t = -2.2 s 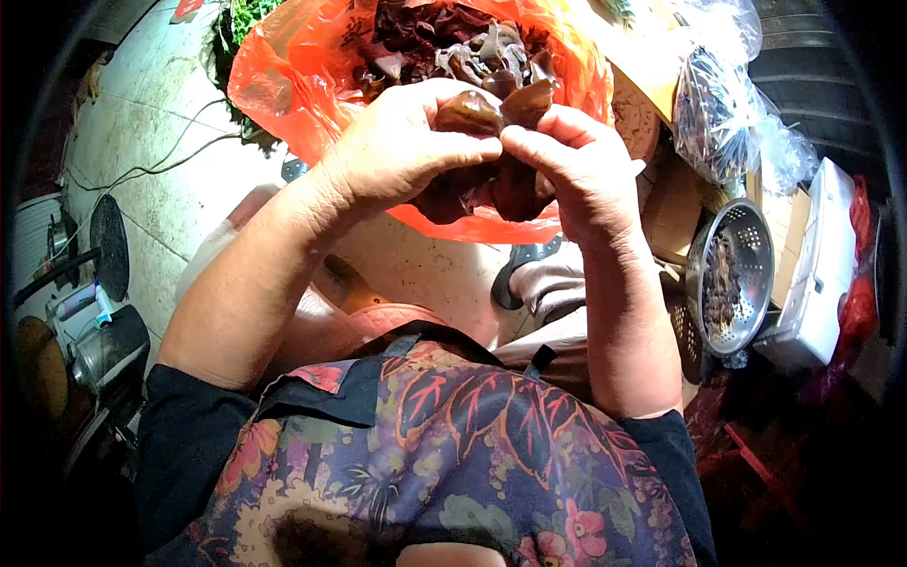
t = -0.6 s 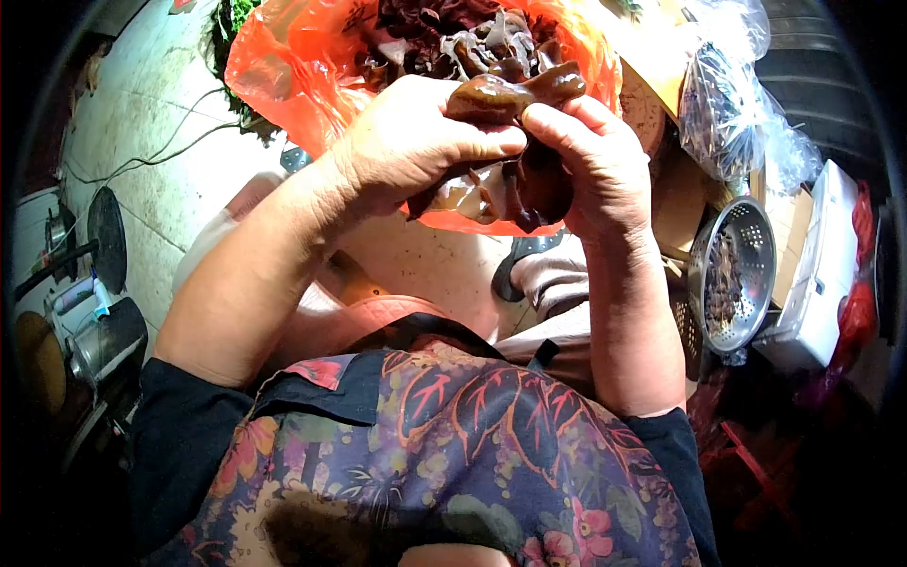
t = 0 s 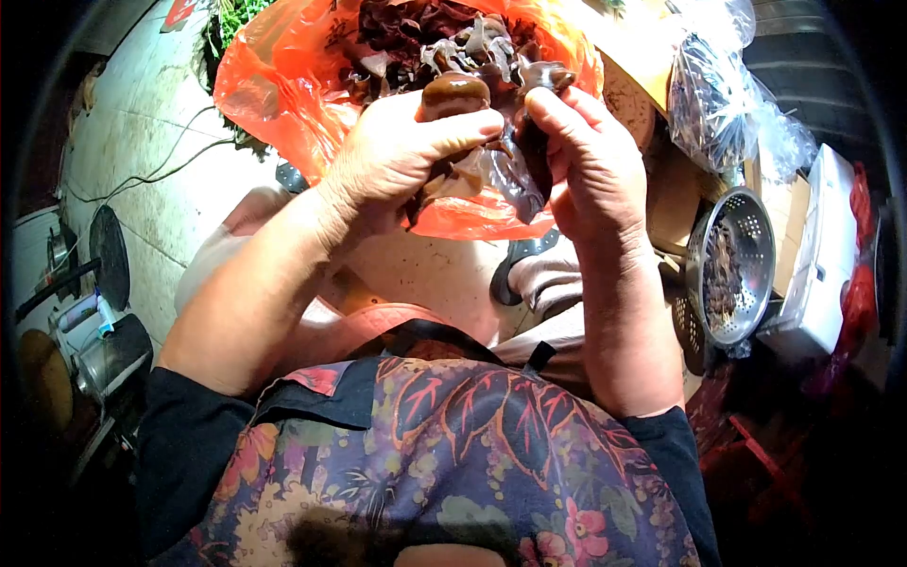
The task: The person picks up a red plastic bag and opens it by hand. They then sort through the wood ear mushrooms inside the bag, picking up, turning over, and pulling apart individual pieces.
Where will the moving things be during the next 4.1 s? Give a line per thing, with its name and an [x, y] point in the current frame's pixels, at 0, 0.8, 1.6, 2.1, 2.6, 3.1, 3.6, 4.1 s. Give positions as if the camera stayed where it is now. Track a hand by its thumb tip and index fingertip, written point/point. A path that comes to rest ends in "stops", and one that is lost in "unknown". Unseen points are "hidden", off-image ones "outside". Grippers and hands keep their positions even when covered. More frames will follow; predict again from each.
large brown wood ear mushroom piece: [489, 149] [479, 151] [446, 141] [487, 110] [481, 158] [488, 166] [480, 186] [502, 164]
left hand: [495, 120]/[503, 114] [497, 168]/[488, 159] [460, 117]/[469, 113] [455, 111]/[479, 77] [480, 132]/[478, 139] [477, 140]/[485, 149] [481, 140]/[506, 139] [506, 151]/[511, 147]
right hand: [540, 100]/[531, 104] [530, 122]/[525, 101] [548, 80]/[541, 70] [542, 92]/[528, 84] [500, 130]/[497, 131] [489, 141]/[489, 136] [487, 155]/[485, 129] [512, 112]/[503, 108]

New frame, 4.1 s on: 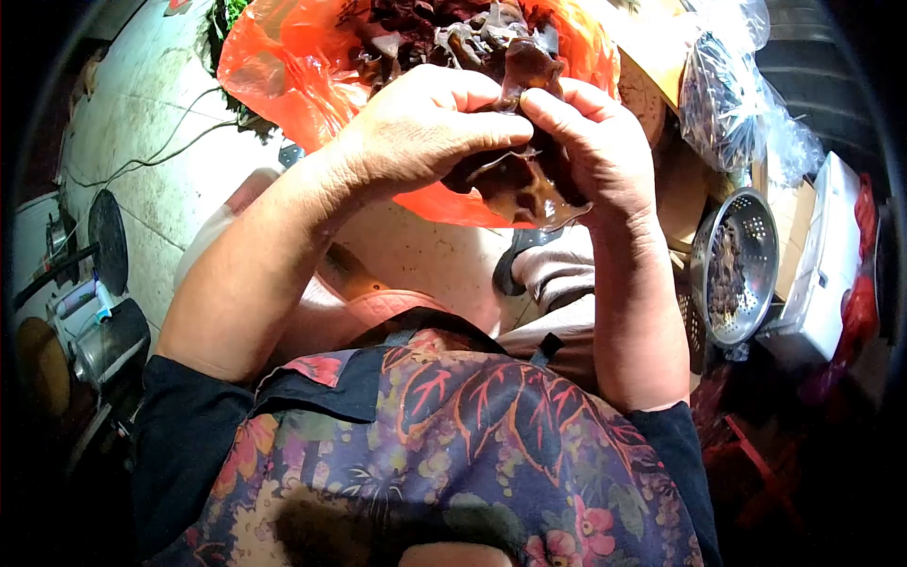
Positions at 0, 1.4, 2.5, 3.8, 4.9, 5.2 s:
large brown wood ear mushroom piece: [520, 149] [509, 147] [496, 93] [501, 133] [488, 159] [482, 156]
left hand: [526, 136]/[529, 133] [516, 147]/[510, 147] [470, 72]/[470, 65] [480, 107]/[487, 85] [486, 124]/[482, 132] [482, 109]/[490, 114]
right hand: [533, 96]/[522, 92] [535, 118]/[526, 121] [588, 77]/[581, 55] [514, 114]/[504, 105] [499, 134]/[498, 128] [496, 124]/[494, 113]

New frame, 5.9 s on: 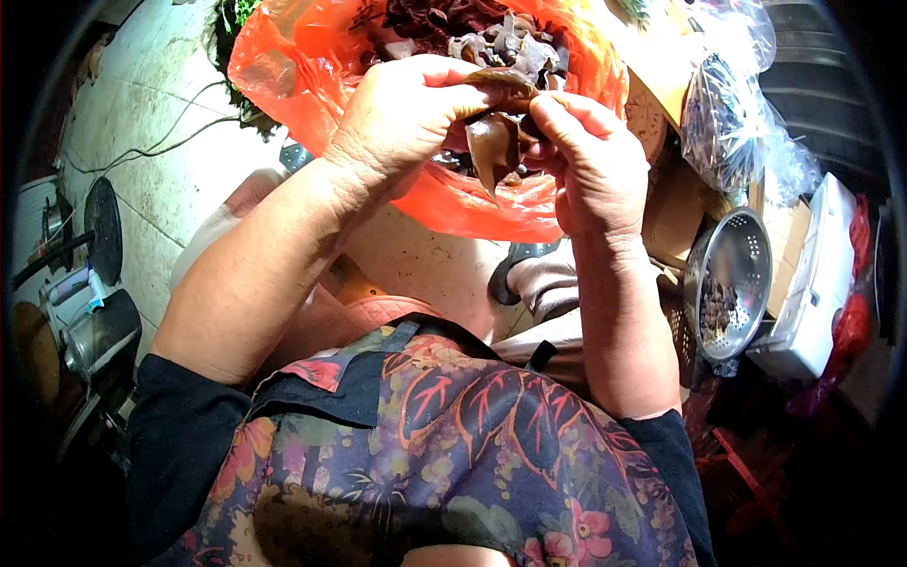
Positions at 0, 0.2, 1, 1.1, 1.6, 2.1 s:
left hand: [489, 92]/[497, 86] [477, 78]/[486, 75] [439, 23]/[424, 0] [430, 66]/[424, 26] [373, 117]/[373, 57] [417, 99]/[432, 57]
right hand: [543, 105]/[537, 98] [563, 99]/[555, 92] [536, 107]/[572, 48] [508, 114]/[531, 41] [530, 108]/[512, 91] [509, 139]/[505, 105]

